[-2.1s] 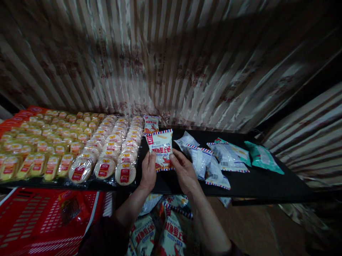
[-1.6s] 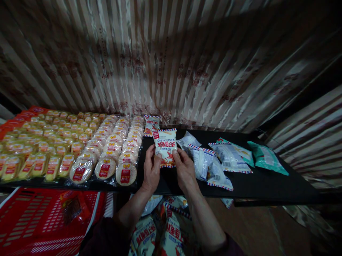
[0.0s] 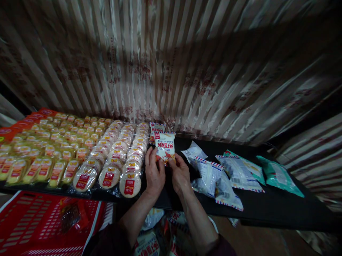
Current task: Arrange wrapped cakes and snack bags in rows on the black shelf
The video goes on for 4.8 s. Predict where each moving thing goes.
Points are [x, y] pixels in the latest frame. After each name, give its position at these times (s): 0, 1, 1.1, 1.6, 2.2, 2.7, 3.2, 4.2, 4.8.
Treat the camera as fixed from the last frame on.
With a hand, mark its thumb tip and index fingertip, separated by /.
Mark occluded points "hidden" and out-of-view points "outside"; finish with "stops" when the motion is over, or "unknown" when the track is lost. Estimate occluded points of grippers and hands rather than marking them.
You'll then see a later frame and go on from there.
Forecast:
white snack bag with red lettering and striped edges: [165, 147] [162, 138] [162, 138] [159, 138] [159, 139] stops
right hand: [168, 157]/[170, 152] [165, 146]/[167, 144] [164, 146]/[166, 143] [162, 146]/[164, 144] [162, 148]/[165, 143] [161, 147]/[165, 140] [161, 148]/[165, 140] [164, 159]/[164, 149] [165, 158]/[165, 150]

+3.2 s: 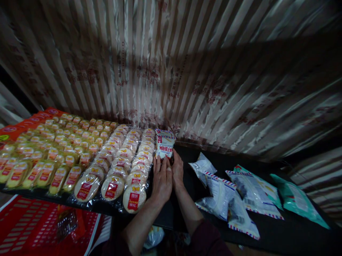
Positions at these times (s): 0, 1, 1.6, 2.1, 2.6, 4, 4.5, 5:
right hand: [168, 159]/[172, 150] [171, 171]/[171, 160] [172, 170]/[172, 161] [177, 156]/[176, 150] [173, 152]/[171, 148] [170, 153]/[173, 150] [168, 150]/[171, 147] [169, 150]/[171, 149]

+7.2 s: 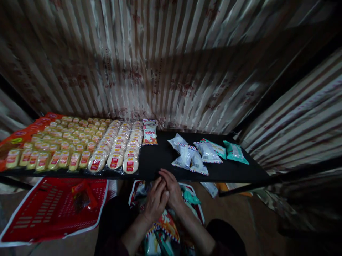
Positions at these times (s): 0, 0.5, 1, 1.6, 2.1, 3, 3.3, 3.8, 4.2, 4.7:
white snack bag with red lettering and striped edges: hidden [166, 206] [168, 209] [171, 220] [171, 218] [168, 215] [166, 209] [168, 206] [165, 205] [165, 200]
left hand: [166, 192]/[167, 180] [162, 219]/[162, 200] [162, 231]/[162, 206] [162, 230]/[160, 207] [163, 221]/[162, 212] [162, 198]/[162, 199] [159, 193]/[160, 194] [161, 193]/[160, 190] [160, 195]/[160, 196] [161, 193]/[161, 194]
right hand: [163, 182]/[158, 172] [169, 206]/[167, 195] [168, 216]/[168, 203] [180, 204]/[175, 200] [178, 196]/[175, 197] [175, 200]/[171, 194] [172, 214]/[168, 198] [172, 209]/[168, 199] [174, 208]/[167, 199] [176, 202]/[170, 196]

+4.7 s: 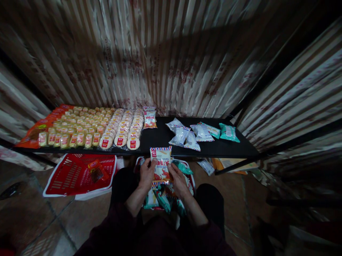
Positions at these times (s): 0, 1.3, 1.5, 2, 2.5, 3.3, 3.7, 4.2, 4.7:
white snack bag with red lettering and striped edges: [161, 164] [159, 148] [159, 143] [157, 133] [157, 130] [160, 129] [160, 130] [155, 132] [152, 131]
left hand: [157, 158]/[157, 161] [156, 151]/[156, 149] [154, 149]/[154, 145] [154, 139]/[151, 136] [152, 136]/[151, 132] [153, 135]/[153, 133] [156, 136]/[154, 131] [153, 135]/[153, 130] [151, 134]/[152, 132]
right hand: [169, 165]/[165, 163] [166, 155]/[164, 152] [165, 148]/[163, 147] [162, 141]/[163, 138] [162, 138]/[163, 136] [162, 136]/[165, 133] [162, 139]/[166, 135] [154, 144]/[157, 135] [150, 147]/[153, 136]

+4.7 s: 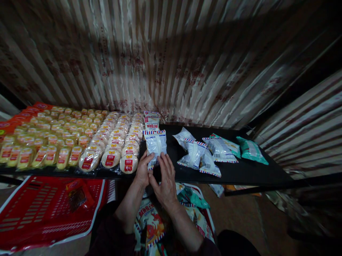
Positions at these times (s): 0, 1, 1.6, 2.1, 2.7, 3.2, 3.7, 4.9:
white snack bag with red lettering and striped edges: [156, 148] [155, 147] [158, 146] [164, 140] [165, 138] [161, 133] [158, 133] [154, 134]
left hand: [155, 153]/[155, 148] [152, 150]/[153, 146] [152, 150]/[153, 143] [158, 156]/[160, 146] [154, 154]/[157, 146] [151, 152]/[154, 140] stops
right hand: [152, 173]/[158, 157] [160, 170]/[159, 156] [153, 167]/[164, 152] [166, 154]/[168, 147] [167, 148]/[168, 143] [162, 143]/[164, 138] [161, 142]/[162, 138] [160, 143]/[160, 139]

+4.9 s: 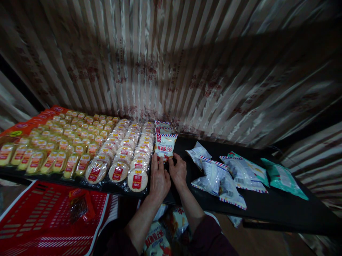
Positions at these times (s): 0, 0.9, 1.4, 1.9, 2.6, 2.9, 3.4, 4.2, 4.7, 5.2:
white snack bag with red lettering and striped edges: [165, 147] [165, 148] [165, 147] [165, 148] [165, 150] [165, 151] [164, 152] [165, 151] [165, 154] [165, 154]
left hand: [163, 172]/[163, 157] [162, 171]/[164, 156] [162, 171]/[163, 156] [162, 171]/[163, 155] [162, 171]/[165, 157] [162, 171]/[165, 158] [163, 171]/[165, 158] [163, 173]/[167, 159] [174, 203]/[184, 194] [168, 242]/[174, 229]
right hand: [171, 158]/[171, 153] [170, 153]/[176, 147] [169, 152]/[172, 147] [170, 153]/[173, 147] [171, 163]/[173, 154] [172, 166]/[172, 156] [172, 170]/[172, 160] [173, 175]/[171, 165] [182, 203]/[176, 190] [178, 248]/[169, 232]

